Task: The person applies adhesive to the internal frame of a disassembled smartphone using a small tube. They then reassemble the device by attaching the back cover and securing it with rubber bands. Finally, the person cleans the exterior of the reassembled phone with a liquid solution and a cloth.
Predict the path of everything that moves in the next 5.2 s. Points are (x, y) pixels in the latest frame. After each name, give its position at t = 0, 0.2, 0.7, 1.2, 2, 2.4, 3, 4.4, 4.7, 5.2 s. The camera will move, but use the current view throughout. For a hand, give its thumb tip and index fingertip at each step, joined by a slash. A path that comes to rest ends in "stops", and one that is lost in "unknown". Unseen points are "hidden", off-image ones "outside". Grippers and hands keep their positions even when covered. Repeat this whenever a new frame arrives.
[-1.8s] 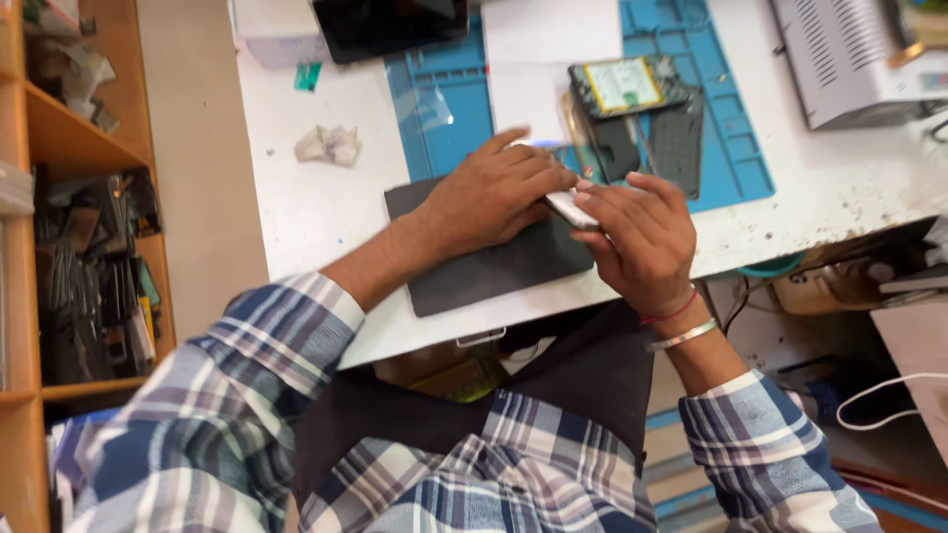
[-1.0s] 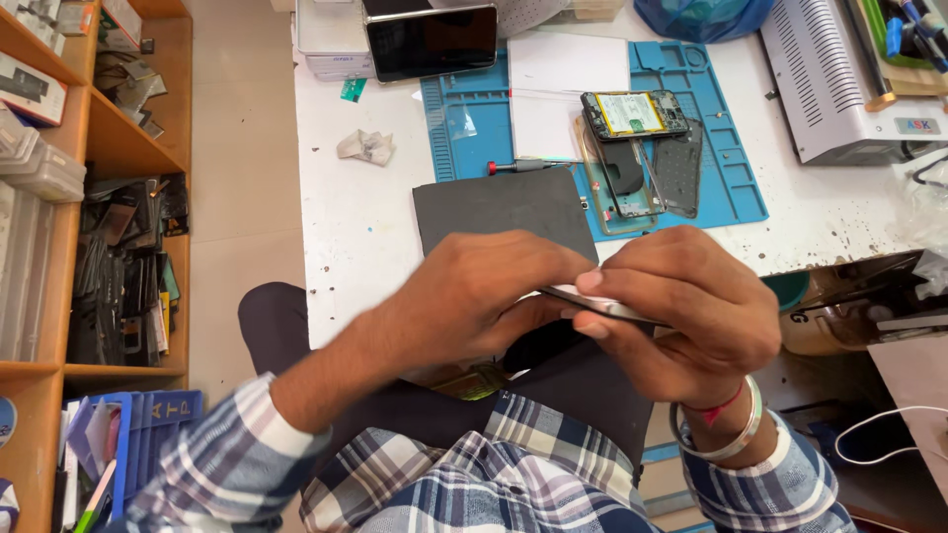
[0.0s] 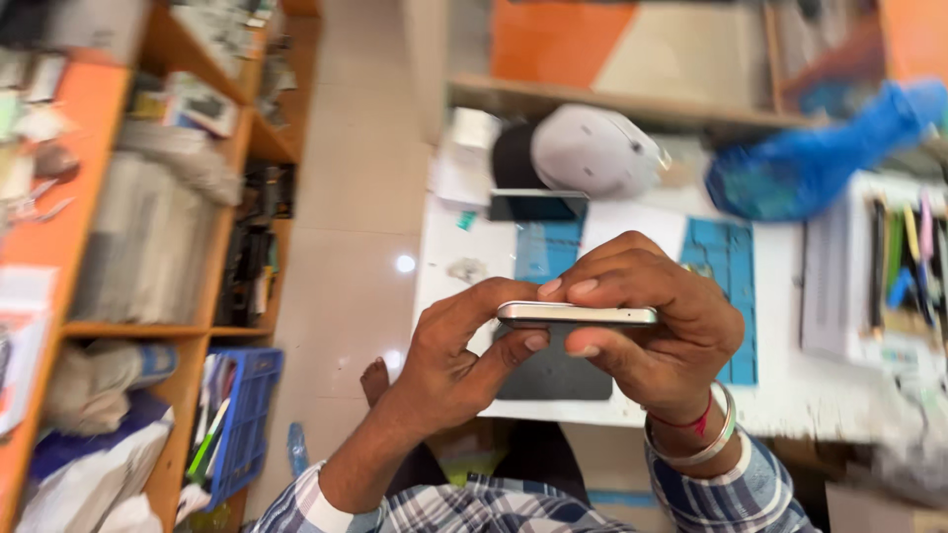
white smartphone: (576, 315) (328, 261) outside outside outside outside outside outside outside outside
left hand: (541, 342)/(542, 302) (338, 291)/(329, 243) outside outside outside outside outside outside outside outside
right hand: (567, 356)/(584, 276) (325, 337)/(340, 212) outside outside outside outside outside outside outside outside

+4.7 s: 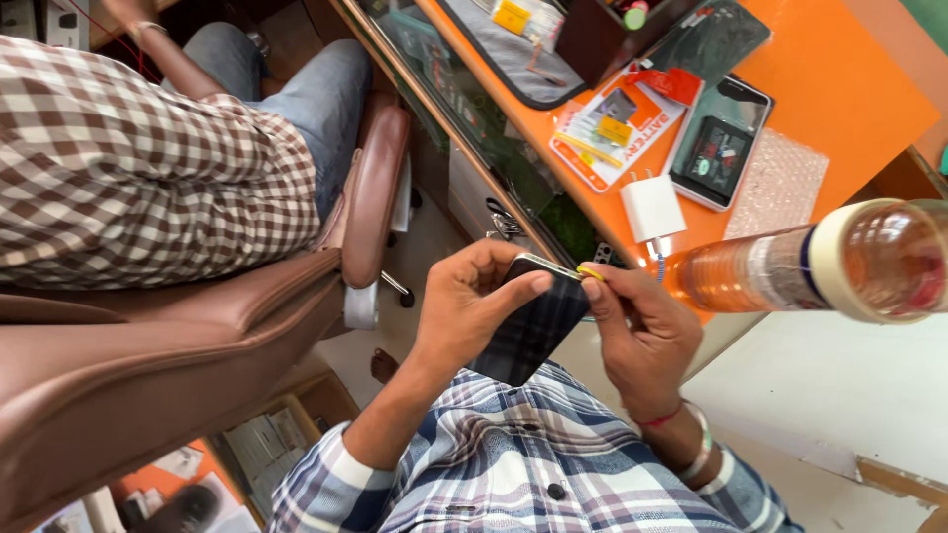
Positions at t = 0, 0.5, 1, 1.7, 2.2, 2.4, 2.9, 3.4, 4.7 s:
white smartphone: (530, 320) (526, 320) (497, 327) (494, 337) (499, 364) (513, 357) (529, 283) (443, 183) (370, 209)
yellow rubber band: (590, 274) (576, 272) (541, 291) (529, 294) (522, 321) (530, 308) (542, 228) (441, 125) (352, 173)
left hand: (541, 281)/(536, 267) (553, 311)/(550, 278) (530, 310)/(534, 277) (498, 283)/(507, 258) (532, 286)/(563, 299) (538, 286)/(561, 306) (507, 264)/(530, 287) (436, 160)/(453, 166) (364, 200)/(369, 195)
right hand: (590, 286)/(595, 270) (596, 276)/(581, 273) (551, 300)/(546, 278) (560, 326)/(568, 310) (544, 315)/(534, 288) (556, 304)/(549, 291) (562, 231)/(557, 225) outside (428, 256)/(417, 246)

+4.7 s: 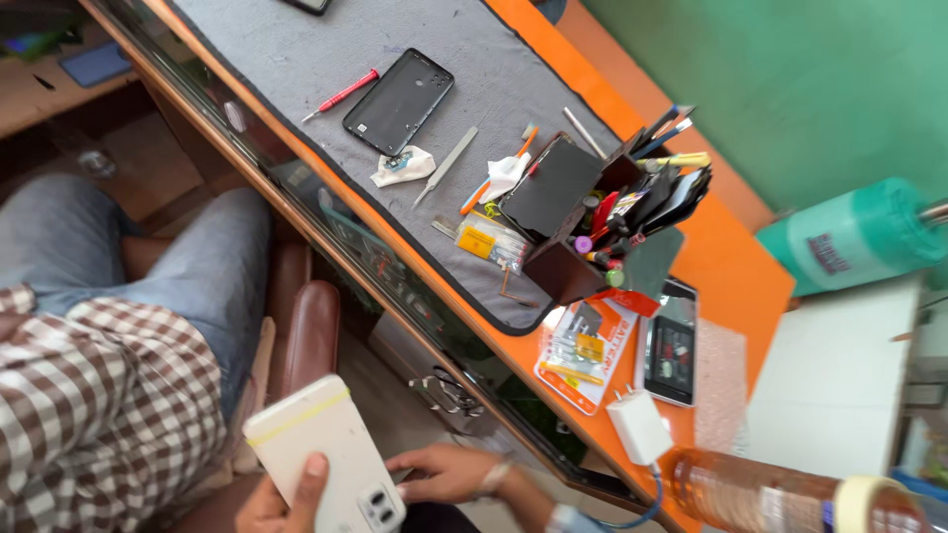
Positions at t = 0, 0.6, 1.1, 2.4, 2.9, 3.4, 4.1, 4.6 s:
white smartphone: (326, 462) (327, 452) (351, 433) (403, 431) (607, 457) (637, 427) (765, 306) (740, 378)
yellow rubber band: (298, 417) (302, 392) (331, 380) (388, 376) (590, 402) (621, 366) (708, 296) (684, 413)
green rubber band: hidden hidden hidden (785, 287) (679, 353) (713, 328) (838, 290) (800, 331)
left hand: (320, 457)/(319, 437) (316, 445)/(334, 429) (340, 426)/(353, 402) (397, 424)/(401, 409) (604, 452)/(598, 431) (637, 417)/(628, 394) (751, 334)/(755, 308) (780, 351)/(748, 339)
right hand: (401, 497)/(379, 474) (615, 178)/(600, 181) (619, 201)/(615, 196) (823, 289)/(804, 283) (687, 354)/(677, 340) (726, 336)/(719, 330) (820, 296)/(831, 292) (787, 343)/(793, 331)

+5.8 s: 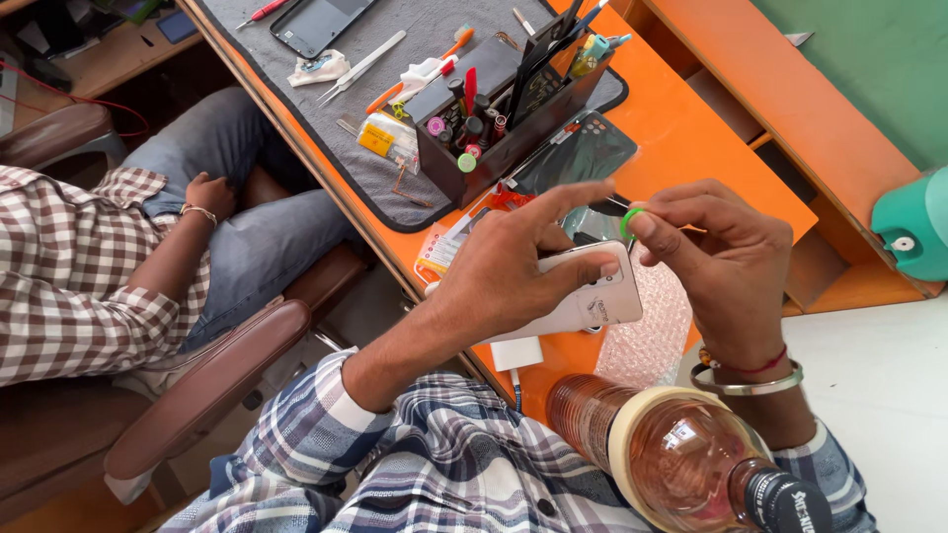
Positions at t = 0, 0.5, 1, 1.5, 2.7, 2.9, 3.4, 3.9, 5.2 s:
white smartphone: (555, 293) (553, 307) (521, 269) (541, 273) (492, 257) (521, 258) (576, 229) (557, 237) (563, 225)
yellow rubber band: hidden hidden hidden (481, 337) (497, 348) (526, 344) (581, 309) (570, 310) (572, 311)
green rubber band: (630, 224) (600, 251) (595, 231) (596, 235) (490, 179) (520, 184) (576, 163) (545, 181) (555, 162)
yellow rubber band: hidden hidden hidden hidden hidden (607, 256) (592, 253) (566, 271) (569, 256)
left hand: (608, 269)/(602, 190) (593, 285)/(602, 245) (546, 203)/(551, 188) (553, 196)/(566, 198) (443, 187)/(473, 187) (472, 190)/(501, 188) (531, 173)/(550, 168) (577, 229)/(558, 199) (583, 217)/(556, 185)
right hand: (641, 223)/(642, 216) (633, 261)/(628, 258) (613, 288)/(617, 269) (624, 259)/(642, 255) (578, 282)/(580, 275) (611, 261)/(611, 257) (607, 266)/(602, 260) (579, 283)/(581, 271) (578, 274)/(581, 261)

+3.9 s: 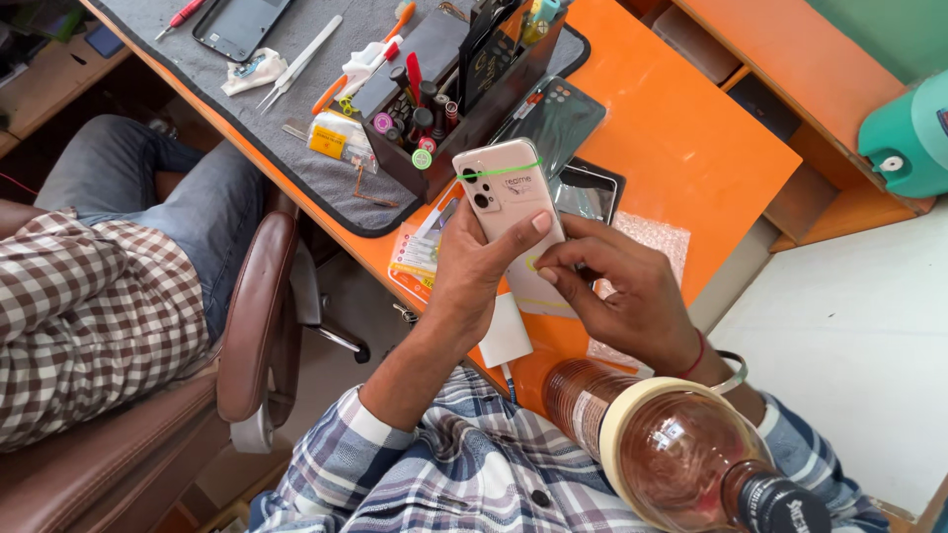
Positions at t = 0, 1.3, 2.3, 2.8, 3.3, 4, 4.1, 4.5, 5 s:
white smartphone: (521, 230) (524, 218) (522, 286) (550, 309) (526, 276) (558, 217) (560, 213) (548, 221) (539, 210)
yellow rubber band: (545, 305) (545, 308) hidden hidden (452, 347) (520, 315) stops
green rubber band: (499, 172) (505, 151) (582, 245) (625, 298) (594, 235) (582, 143) (585, 138) (562, 130) (549, 115)
yellow rubber band: (535, 265) (533, 253) (534, 245) (571, 272) (552, 261) (551, 228) (552, 225) (545, 221) (533, 209)
left hand: (539, 219)/(518, 186) (545, 207)/(513, 172) (551, 278)/(535, 179) (547, 304)/(548, 271) (506, 255)/(508, 227) (495, 207)/(492, 229) (486, 211)/(488, 236) (485, 210)/(501, 221) (481, 195)/(508, 202)
right hand: (550, 276)/(550, 263) (546, 270)/(546, 258) (551, 252)/(548, 234) (615, 269)/(619, 259) (647, 313)/(649, 298) (579, 266)/(568, 246) (583, 260)/(571, 247) (569, 264)/(572, 248) (586, 216)/(559, 230)

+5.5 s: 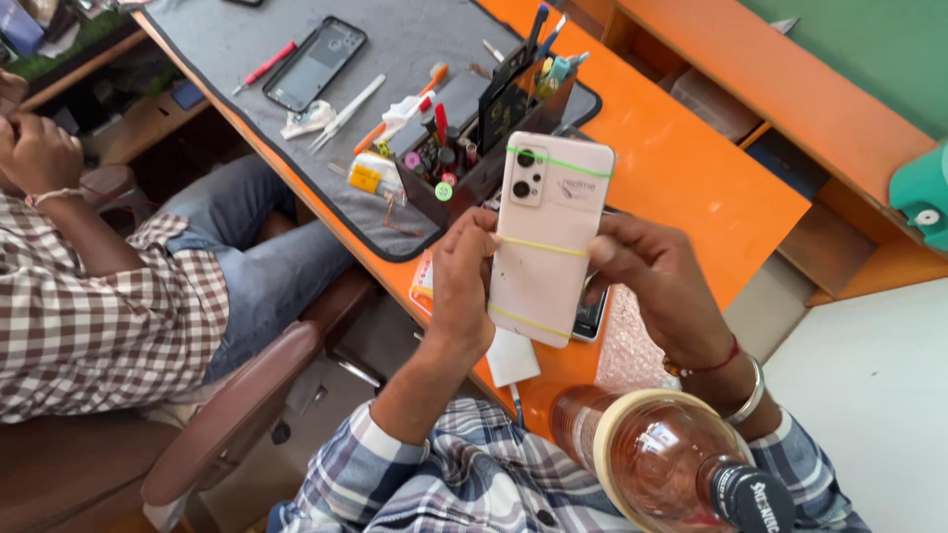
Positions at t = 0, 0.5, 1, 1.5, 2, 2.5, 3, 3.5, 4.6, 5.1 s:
white smartphone: (548, 240) (577, 253) (586, 270) (575, 251) (644, 231) (631, 225) (646, 202) (607, 208) (226, 344) (153, 337)
yellow rubber band: (530, 323) (545, 341) (570, 359) (566, 341) (597, 332) (630, 323) (623, 304) (587, 305) (287, 384) (185, 388)
green rubber band: (560, 163) (587, 180) (597, 200) (585, 180) (631, 134) (635, 138) (666, 121) (619, 130) (164, 305) (119, 287)
yellow rubber band: (542, 247) (580, 269) (596, 281) (576, 260) (644, 230) (628, 228) (622, 211) (589, 217) (227, 342) (158, 335)
left hand: (492, 234)/(505, 234) (539, 243)/(499, 158) (564, 253)/(543, 194) (549, 237)/(521, 177) (655, 326)/(612, 226) (625, 289)/(596, 232) (601, 268)/(574, 208) (542, 233)/(553, 206) (183, 341)/(227, 275) (117, 328)/(186, 272)
right hand: (596, 245)/(572, 232) (647, 190)/(617, 165) (655, 191)/(622, 169) (607, 233)/(638, 170) (667, 195)/(632, 157) (665, 189)/(671, 132) (681, 184)/(732, 121) (631, 207)/(686, 120) (599, 171)/(604, 157) (316, 67)/(323, 58)

